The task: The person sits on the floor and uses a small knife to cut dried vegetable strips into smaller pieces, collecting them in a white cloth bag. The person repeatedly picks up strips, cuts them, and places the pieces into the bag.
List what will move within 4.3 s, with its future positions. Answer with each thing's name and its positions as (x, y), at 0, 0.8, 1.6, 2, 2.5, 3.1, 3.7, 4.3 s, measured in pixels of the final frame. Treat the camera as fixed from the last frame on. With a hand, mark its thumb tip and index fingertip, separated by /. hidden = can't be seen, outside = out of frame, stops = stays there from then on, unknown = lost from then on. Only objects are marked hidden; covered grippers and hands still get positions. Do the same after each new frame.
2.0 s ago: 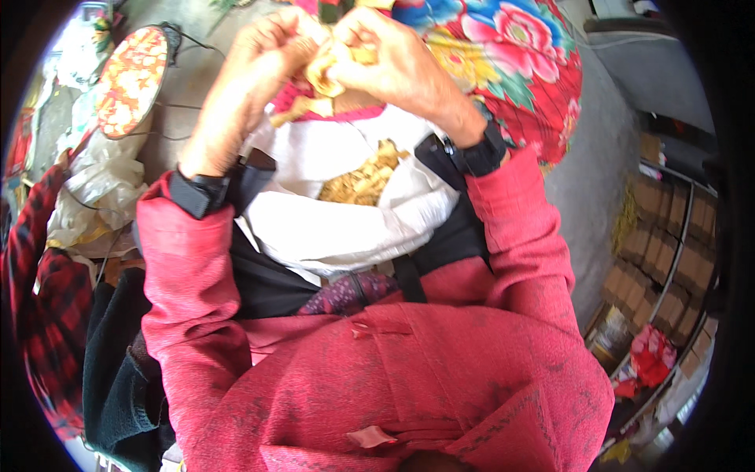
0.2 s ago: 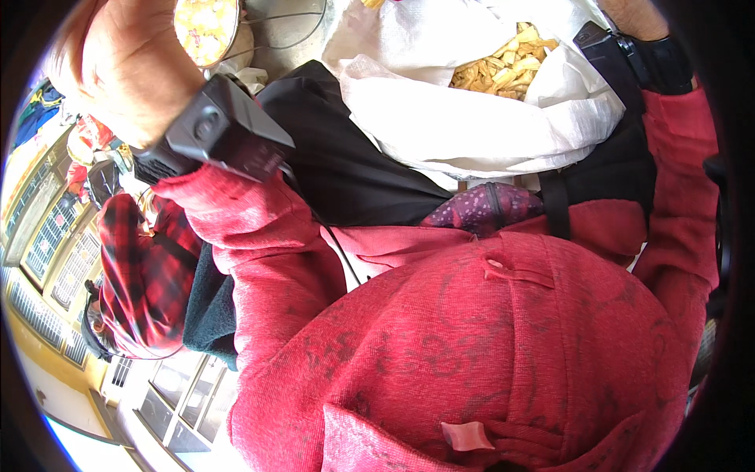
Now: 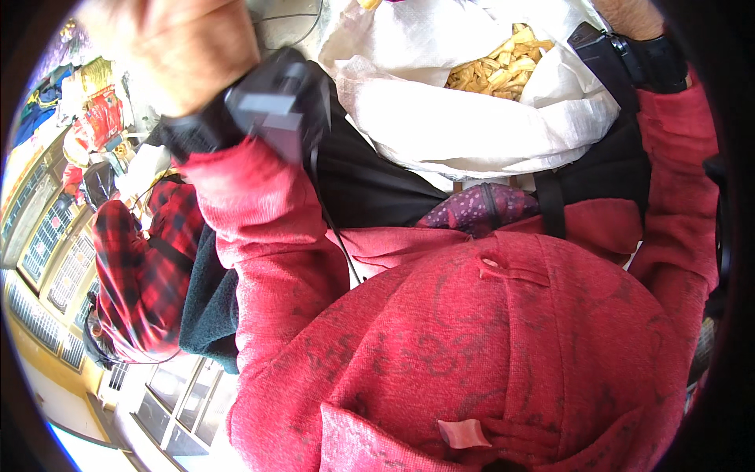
long yellow dried strip: (368, 4) outside outside outside outside outside hidden outside

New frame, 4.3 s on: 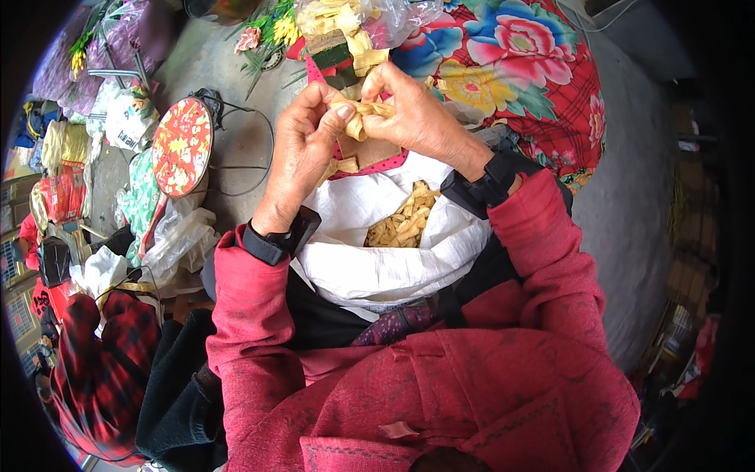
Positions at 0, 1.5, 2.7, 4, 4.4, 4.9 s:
long yellow dried strip: (363, 113) (371, 107) (371, 123) (361, 116) (347, 126) (354, 103)
left hand: (351, 106)/(349, 109) (365, 127)/(348, 137) (360, 167)/(341, 171) (347, 109)/(347, 109) (341, 105)/(349, 108) (358, 122)/(347, 121)
right hand: (358, 115)/(367, 98) (368, 73)/(379, 77) (372, 114)/(391, 115) (359, 122)/(364, 108) (356, 117)/(351, 101) (359, 94)/(352, 108)

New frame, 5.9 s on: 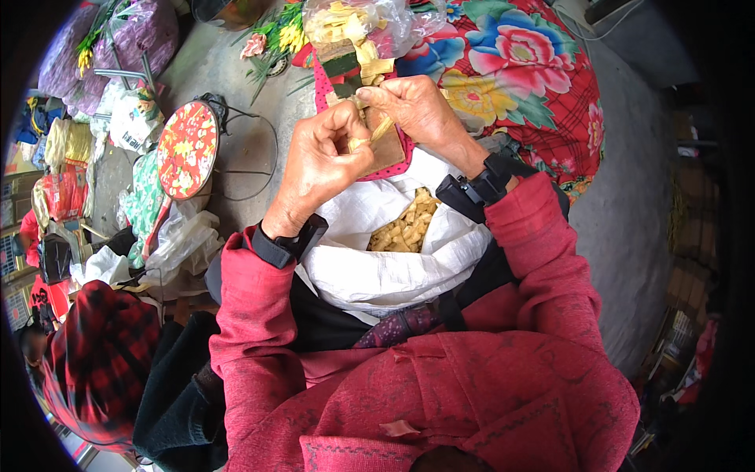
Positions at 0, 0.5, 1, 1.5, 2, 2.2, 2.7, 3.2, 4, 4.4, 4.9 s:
long yellow dried strip: (377, 127) (363, 111) (365, 120) (368, 91) (371, 119) (357, 122) (356, 120) (350, 115) (370, 123) (378, 111) (376, 108)
left hand: (364, 148)/(357, 146) (345, 128)/(338, 124) (370, 143)/(359, 140) (359, 135)/(353, 134) (357, 117)/(352, 118) (344, 106)/(347, 111) (355, 129)/(348, 113) (358, 129)/(353, 142) (370, 134)/(364, 128) (356, 127)/(352, 124) (339, 114)/(343, 139)
right hand: (361, 92)/(384, 113) (373, 100)/(387, 97) (369, 130)/(381, 136) (390, 67)/(364, 70) (360, 132)/(364, 131) (360, 121)/(362, 105) (361, 126)/(369, 126) (355, 107)/(353, 118) (357, 90)/(375, 107) (377, 72)/(380, 80) (379, 74)/(390, 83)

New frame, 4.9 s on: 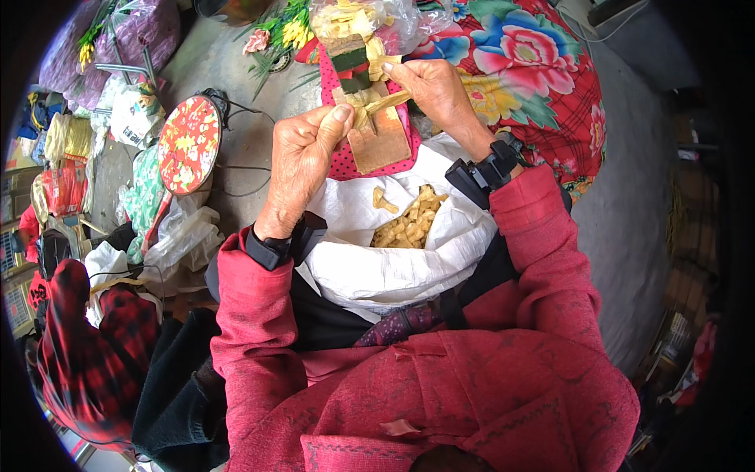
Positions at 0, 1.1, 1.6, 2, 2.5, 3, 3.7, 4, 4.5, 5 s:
long yellow dried strip: (382, 104) (382, 116) (357, 94) (371, 105) (376, 112) (356, 119) (364, 115) (367, 110) (378, 117) (384, 113)
left hand: (346, 109)/(349, 135) (366, 169)/(342, 175) (331, 104)/(325, 112) (364, 121)/(353, 123) (368, 113)/(360, 115) (350, 90)/(354, 102) (360, 118)/(349, 112) (371, 119)/(362, 143) (379, 125)/(366, 121) (361, 133)/(359, 131)
right hand: (385, 70)/(395, 80) (387, 102)/(404, 105) (383, 91)/(394, 108) (364, 121)/(358, 95) (373, 128)/(376, 119) (359, 115)/(367, 95) (370, 106)/(363, 117) (366, 94)/(364, 104) (372, 86)/(379, 92) (373, 86)/(386, 94)

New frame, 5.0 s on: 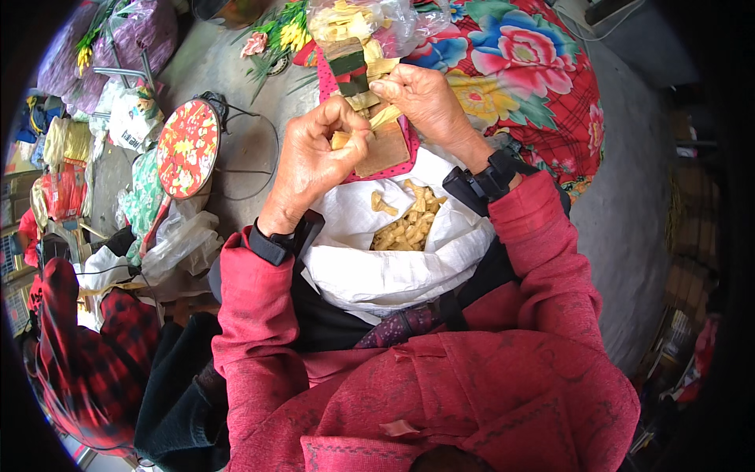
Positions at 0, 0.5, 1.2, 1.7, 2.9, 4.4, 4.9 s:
long yellow dried strip: (382, 117) (365, 114) (358, 91) (375, 111) (362, 130) (368, 112) (377, 122)
left hand: (359, 137)/(358, 135) (345, 129)/(340, 124) (330, 108)/(325, 111) (358, 117)/(350, 114) (357, 136)/(356, 116) (362, 119)/(357, 115) (362, 132)/(355, 133)
right hand: (371, 89)/(384, 97) (384, 104)/(394, 104) (387, 90)/(400, 111) (366, 136)/(377, 129) (365, 137)/(366, 137) (372, 91)/(381, 97) (372, 90)/(391, 100)

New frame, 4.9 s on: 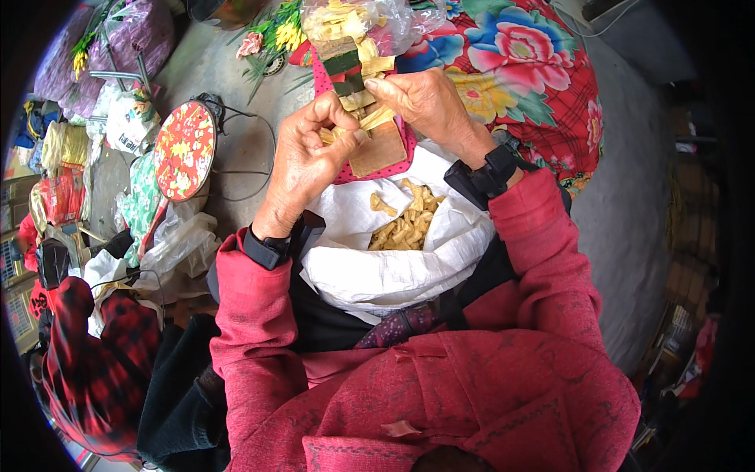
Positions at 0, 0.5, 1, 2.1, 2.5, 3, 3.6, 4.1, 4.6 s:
long yellow dried strip: (373, 120) (366, 75) (339, 118) (365, 127) (360, 123) (364, 121) (376, 125) (357, 129) (350, 103)
left hand: (358, 131)/(350, 132) (344, 112)/(338, 105) (340, 100)/(353, 102) (359, 127)/(352, 122) (353, 125)/(348, 112) (356, 118)/(347, 113) (357, 128)/(344, 159) (349, 118)/(349, 120) (335, 115)/(329, 110)
right hand: (368, 89)/(388, 98) (409, 56)/(381, 83) (358, 124)/(344, 105) (352, 118)/(362, 116) (360, 118)/(370, 111) (364, 100)/(346, 105) (368, 87)/(369, 102) (362, 90)/(377, 91) (367, 102)/(380, 101)

